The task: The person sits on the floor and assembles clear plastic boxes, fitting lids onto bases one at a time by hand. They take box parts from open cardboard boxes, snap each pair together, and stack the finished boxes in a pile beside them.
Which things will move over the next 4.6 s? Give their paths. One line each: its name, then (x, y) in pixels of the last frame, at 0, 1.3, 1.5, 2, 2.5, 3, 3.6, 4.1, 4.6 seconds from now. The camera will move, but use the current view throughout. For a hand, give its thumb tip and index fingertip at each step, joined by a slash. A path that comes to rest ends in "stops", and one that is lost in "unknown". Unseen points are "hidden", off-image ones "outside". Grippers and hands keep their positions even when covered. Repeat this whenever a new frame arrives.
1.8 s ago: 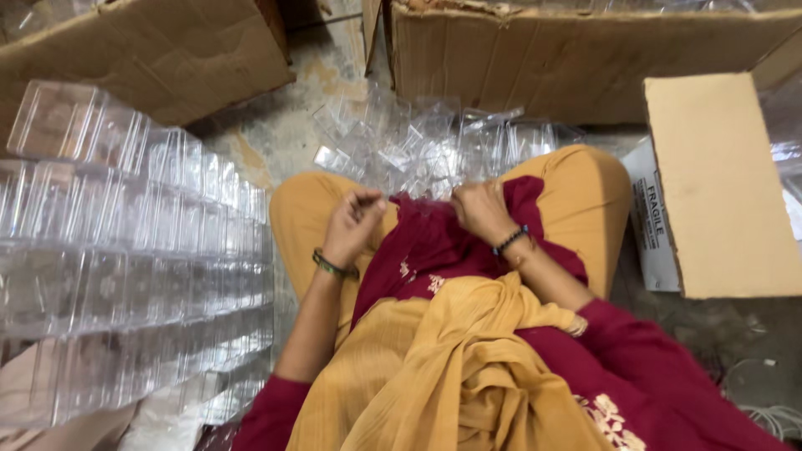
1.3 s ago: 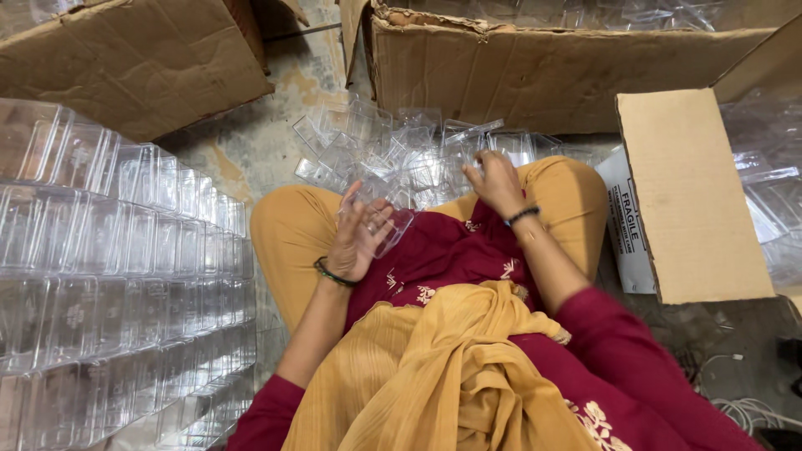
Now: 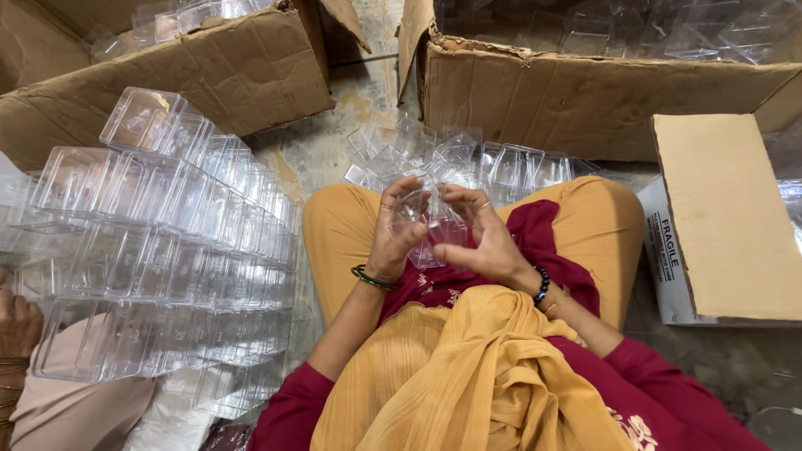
clear plastic box lid: (412, 223) (414, 235) (406, 224) (408, 228) (252, 429) (211, 386) (219, 384) (167, 388) hidden
clear plastic box base: (445, 225) (437, 246) (425, 237) (420, 234) (267, 424) (243, 381) (243, 384) (185, 390) hidden
left hand: (423, 229)/(412, 180) (441, 259)/(406, 188) (407, 213)/(400, 184) (383, 195)/(412, 199) (218, 441)/(237, 396) (193, 404)/(198, 402) (216, 403)/(200, 401) (523, 429)/(566, 406) (474, 390)/(505, 376)
right hand: (440, 249)/(449, 196) (444, 261)/(438, 209) (438, 229)/(429, 195) (431, 254)/(436, 212) (415, 276)/(400, 242) (434, 274)/(422, 251) (437, 268)/(431, 249) (450, 234)/(445, 216) (462, 190)/(465, 174)

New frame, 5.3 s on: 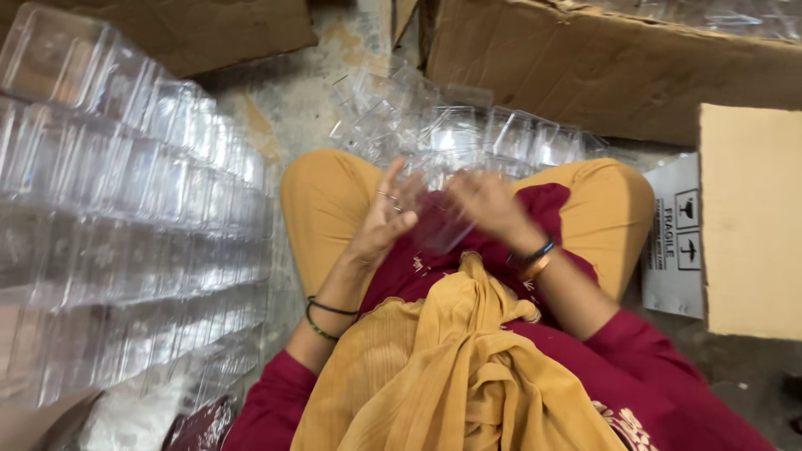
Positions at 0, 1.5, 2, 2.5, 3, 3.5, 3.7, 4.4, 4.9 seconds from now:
clear plastic box lid: (439, 223) (387, 229) (398, 231) (406, 232) (396, 212) (399, 217) (402, 228) (397, 196) (250, 279)
clear plastic box base: hidden (485, 173) (461, 212) (436, 233) (417, 230) (417, 220) (425, 225) (416, 212) (271, 275)
left hand: (410, 218)/(400, 163) (349, 200)/(380, 189) (370, 214)/(380, 168) (425, 281)/(410, 192) (413, 247)/(396, 173) (385, 202)/(387, 168) (393, 195)/(413, 180) (375, 208)/(371, 158) (195, 327)/(181, 269)
right hand: (451, 184)/(448, 195) (464, 201)/(489, 176) (450, 240)/(466, 189) (429, 286)/(446, 219) (421, 262)/(426, 195) (423, 267)/(416, 199) (434, 277)/(422, 214) (446, 191)/(420, 179) (434, 212)/(431, 185)

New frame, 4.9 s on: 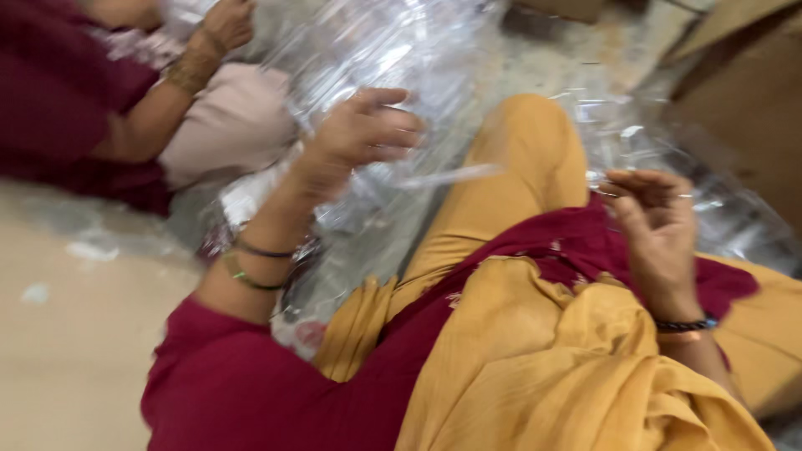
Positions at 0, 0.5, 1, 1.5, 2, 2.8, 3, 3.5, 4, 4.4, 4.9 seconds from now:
clear plastic box lid: (432, 150) (294, 197) (310, 182) (318, 190) (315, 189) stops
clear plastic box base: (445, 160) (312, 199) (324, 193) (331, 200) (328, 199) stops
left hand: (396, 143)/(405, 103) (276, 190)/(284, 194) (288, 219)/(297, 222) (347, 240)/(351, 239) (336, 229)/(284, 172) (338, 225)/(282, 180) (339, 228)/(281, 183) (343, 231)/(300, 195) (352, 241)/(330, 212) (369, 235)/(357, 220) (350, 225)/(280, 188)
right hand: (620, 202)/(638, 177) (619, 205)/(630, 188) (602, 208)/(609, 194) (610, 216)/(614, 208) (610, 220)/(614, 212) (609, 220)/(612, 213) (608, 221)/(612, 215) stops

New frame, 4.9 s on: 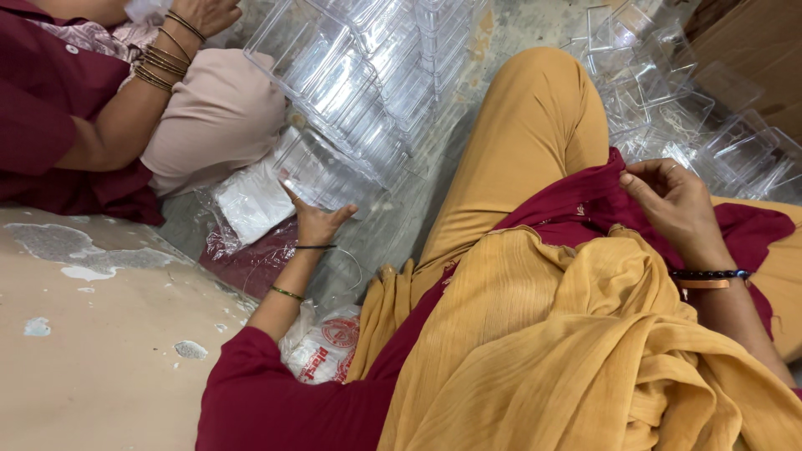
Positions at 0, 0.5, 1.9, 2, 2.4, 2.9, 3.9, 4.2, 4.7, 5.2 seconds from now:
clear plastic box base: (327, 183) (328, 182) (342, 172) stops
clear plastic box lid: hidden hidden (661, 153) (642, 156) (621, 182) (587, 157) (600, 118) (639, 119) (642, 133) (618, 147)
clear plastic box base: hidden hidden hidden hidden hidden (654, 154) (650, 180) (648, 173) (637, 175) (638, 161)
right hand: (627, 180)/(629, 174) (618, 185)/(620, 178) (673, 157)/(687, 150) (642, 163)/(662, 151) (633, 185)/(637, 187) (652, 155)/(691, 134) (634, 201)/(683, 144) (633, 182)/(691, 125) (638, 182)/(697, 118) (636, 179)/(657, 136)

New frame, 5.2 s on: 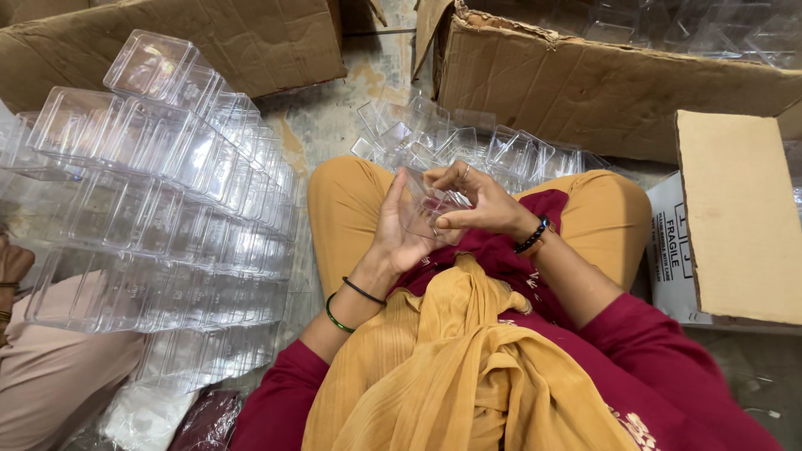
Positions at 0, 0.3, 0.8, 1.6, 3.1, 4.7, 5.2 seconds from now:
clear plastic box lid: (420, 208) (431, 220) (423, 197) (432, 184) (149, 375) stops
clear plastic box base: (441, 209) (451, 215) (443, 228) (451, 190) (173, 368) stops
clear plastic box lid: hidden hidden hidden hidden (423, 181) (413, 215) (406, 202)
clear plastic box base: hidden hidden hidden hidden hidden (590, 130) (477, 234)
left hand: (398, 170)/(446, 185) (407, 174)/(449, 188) (438, 207)/(422, 166) (429, 177)/(401, 161) (350, 289)/(334, 262) (450, 234)/(422, 208) (356, 176)/(408, 158)
right hand: (441, 227)/(437, 190) (448, 222)/(438, 185) (446, 214)/(447, 174) (441, 215)/(445, 178) (410, 176)/(418, 173) (614, 126)/(602, 130) (508, 171)/(527, 139)

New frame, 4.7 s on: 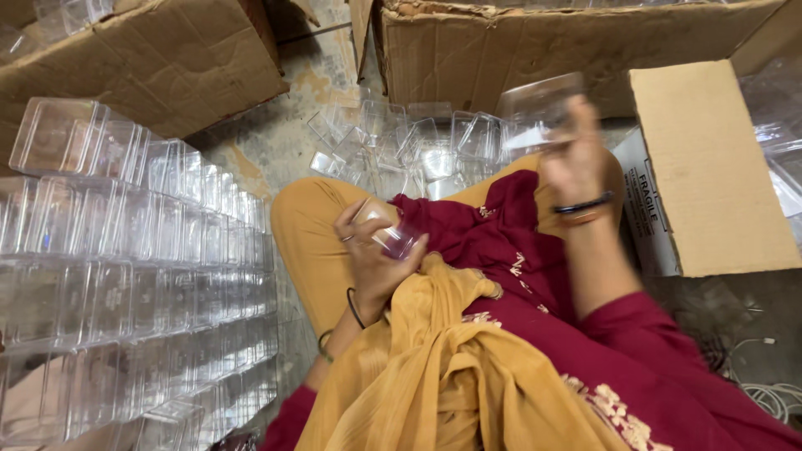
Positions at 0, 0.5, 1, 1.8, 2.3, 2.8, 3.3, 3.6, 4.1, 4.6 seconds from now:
clear plastic box lid: (383, 231) (374, 219) (379, 209) (391, 222) (398, 216) (398, 232) (393, 230) (378, 213) (367, 214) (384, 234)
clear plastic box base: (543, 115) (453, 234) (453, 234) hidden hidden hidden hidden hidden hidden hidden
clear plastic box base: hidden (477, 136) (451, 155) (423, 220) (428, 225) (423, 230) (418, 234) (408, 236) (395, 240) (410, 239)
left hand: (426, 241)/(391, 223) (316, 206)/(367, 172) (343, 191)/(361, 165) (408, 238)/(389, 178) (428, 260)/(399, 190) (389, 203)/(405, 177) (418, 268)/(386, 181) (386, 217)/(365, 172) (376, 213)/(354, 178) (414, 269)/(361, 182)
right hand: (568, 99)/(557, 106) (474, 156)/(487, 121) (478, 154)/(481, 137) (424, 250)/(426, 189) (434, 264)/(433, 203) (436, 266)/(414, 210) (431, 266)/(419, 208) (413, 240)/(396, 187) (413, 254)/(395, 205) (420, 269)/(400, 200)

